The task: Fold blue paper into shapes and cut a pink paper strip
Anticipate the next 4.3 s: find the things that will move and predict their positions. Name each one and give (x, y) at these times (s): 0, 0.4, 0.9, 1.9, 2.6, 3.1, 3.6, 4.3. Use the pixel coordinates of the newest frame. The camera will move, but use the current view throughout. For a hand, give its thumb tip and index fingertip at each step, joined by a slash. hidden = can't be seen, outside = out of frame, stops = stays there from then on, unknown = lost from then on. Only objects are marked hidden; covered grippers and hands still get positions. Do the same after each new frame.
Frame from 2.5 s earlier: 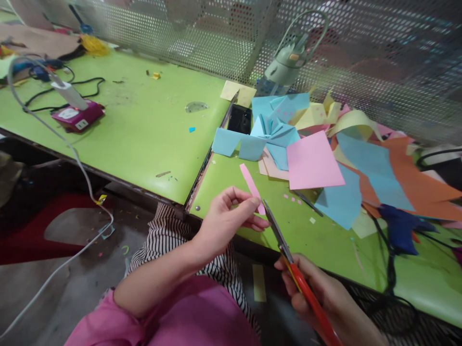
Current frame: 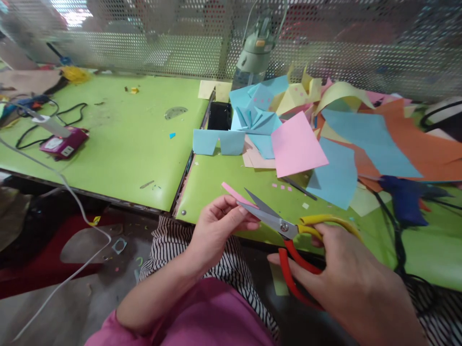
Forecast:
scissors with red and yellow handles: (287, 229) (286, 228) (286, 228) hidden (274, 192) stops
narrow pink paper strip: (240, 197) (238, 197) (239, 194) (244, 200) (251, 200) (263, 216) (271, 236) (273, 241)
left hand: (250, 203)/(243, 209) (250, 204)/(242, 209) (250, 202)/(243, 207) (248, 200)/(241, 205) (259, 204)/(251, 209) (251, 199)/(244, 208) (268, 228)/(261, 241) (281, 242)/(268, 250)

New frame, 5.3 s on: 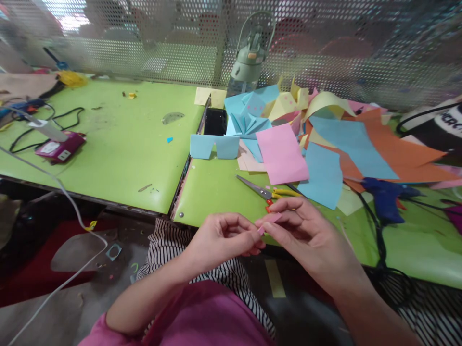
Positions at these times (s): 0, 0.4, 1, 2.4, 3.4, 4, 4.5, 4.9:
narrow pink paper strip: (263, 229) (262, 234) (264, 229) (262, 247) (259, 228) (261, 232) (262, 228) (264, 226)
left hand: (267, 229)/(259, 238) (268, 226)/(259, 235) (265, 229)/(259, 230) (261, 246)/(272, 241) (263, 218)/(264, 225) (263, 235)/(262, 209) (268, 238)/(260, 231) (266, 232)/(261, 231)
right hand: (262, 221)/(271, 212) (268, 220)/(276, 214) (266, 222)/(276, 216) (277, 264)/(276, 272) (264, 246)/(246, 240) (264, 233)/(262, 215) (272, 221)/(270, 221) (267, 219)/(269, 222)

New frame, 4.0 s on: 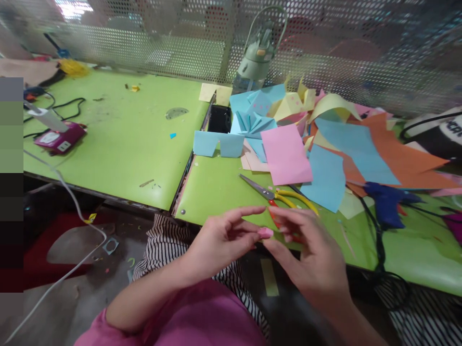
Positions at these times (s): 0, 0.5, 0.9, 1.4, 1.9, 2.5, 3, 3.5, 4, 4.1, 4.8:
narrow pink paper strip: (265, 233) (266, 229) (268, 227) stops
left hand: (266, 236)/(266, 210) (272, 239)/(263, 231) (269, 233)/(264, 232) (266, 234)/(259, 218) (262, 228)/(257, 223) (264, 230)/(255, 218) (266, 229)/(262, 227) (266, 230)/(263, 227) (263, 228)/(260, 230) stops
right hand: (268, 234)/(267, 216) (276, 222)/(275, 222) (271, 220)/(273, 223) (276, 220)/(276, 222) (276, 218)/(276, 222) (276, 219)/(276, 222) (275, 220)/(276, 224) (270, 223)/(271, 226) (275, 225)/(274, 228) (275, 224)/(274, 229) (277, 216)/(282, 229)

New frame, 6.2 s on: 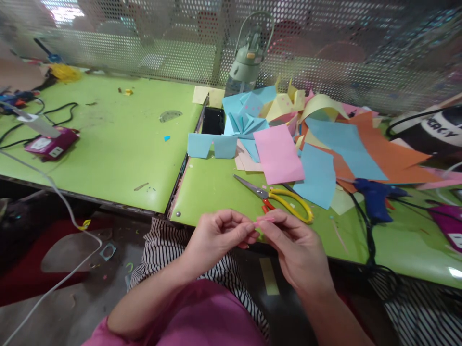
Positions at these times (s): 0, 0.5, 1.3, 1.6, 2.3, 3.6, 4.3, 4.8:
left hand: (259, 222)/(251, 230) (259, 225)/(252, 232) (265, 225)/(256, 233) (262, 226)/(255, 233) (265, 228)/(254, 231) (263, 232)/(252, 233) (259, 238)/(257, 236) (258, 238)/(257, 239)
right hand: (258, 221)/(262, 224) (268, 219)/(266, 227) (268, 223)/(261, 225) (266, 223)/(264, 224) (264, 225)/(261, 226) (262, 232)/(257, 229) (263, 229)/(260, 231) (263, 226)/(260, 228)

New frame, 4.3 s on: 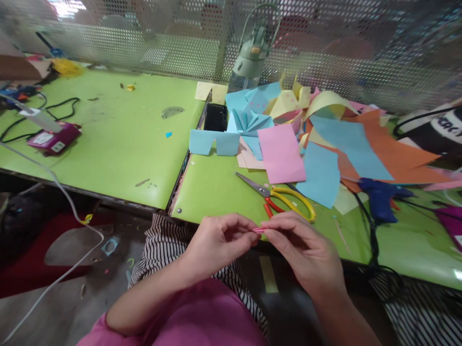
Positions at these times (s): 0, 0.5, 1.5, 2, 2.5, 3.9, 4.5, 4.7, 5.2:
left hand: (261, 236)/(259, 234) (259, 235)/(259, 237) (261, 241)/(259, 246) (262, 240)/(258, 235) (258, 234)/(257, 236) (250, 236)/(255, 239) (253, 242)/(258, 239) (250, 240)/(257, 238) (253, 234)/(253, 234)
right hand: (265, 226)/(262, 229) (265, 224)/(262, 226) (269, 233)/(265, 239) (264, 230)/(264, 236) (264, 226)/(262, 233) (258, 234)/(257, 236) (257, 231)/(259, 235) (257, 233)/(258, 236) (258, 227)/(260, 234)

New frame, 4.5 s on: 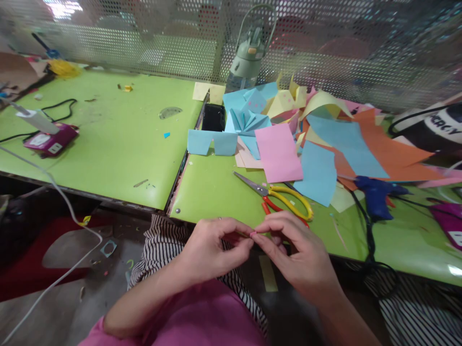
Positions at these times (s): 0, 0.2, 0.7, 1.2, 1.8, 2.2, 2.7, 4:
narrow pink paper strip: (253, 233) (253, 233) (253, 229) (250, 227) (253, 226) (249, 228) (250, 229) (239, 217)
left hand: (251, 241)/(257, 238) (249, 239)/(255, 237) (251, 233)/(252, 232) (251, 227)/(243, 231) (253, 228)/(248, 231) (248, 229)/(245, 232) (248, 229)/(245, 232) (243, 213)/(235, 216)
right hand: (256, 230)/(257, 234) (256, 231)/(256, 234) (256, 226)/(258, 233) (258, 223)/(252, 228) (257, 221)/(258, 229) (252, 225)/(254, 233) (251, 225)/(254, 235) (280, 209)/(280, 194)

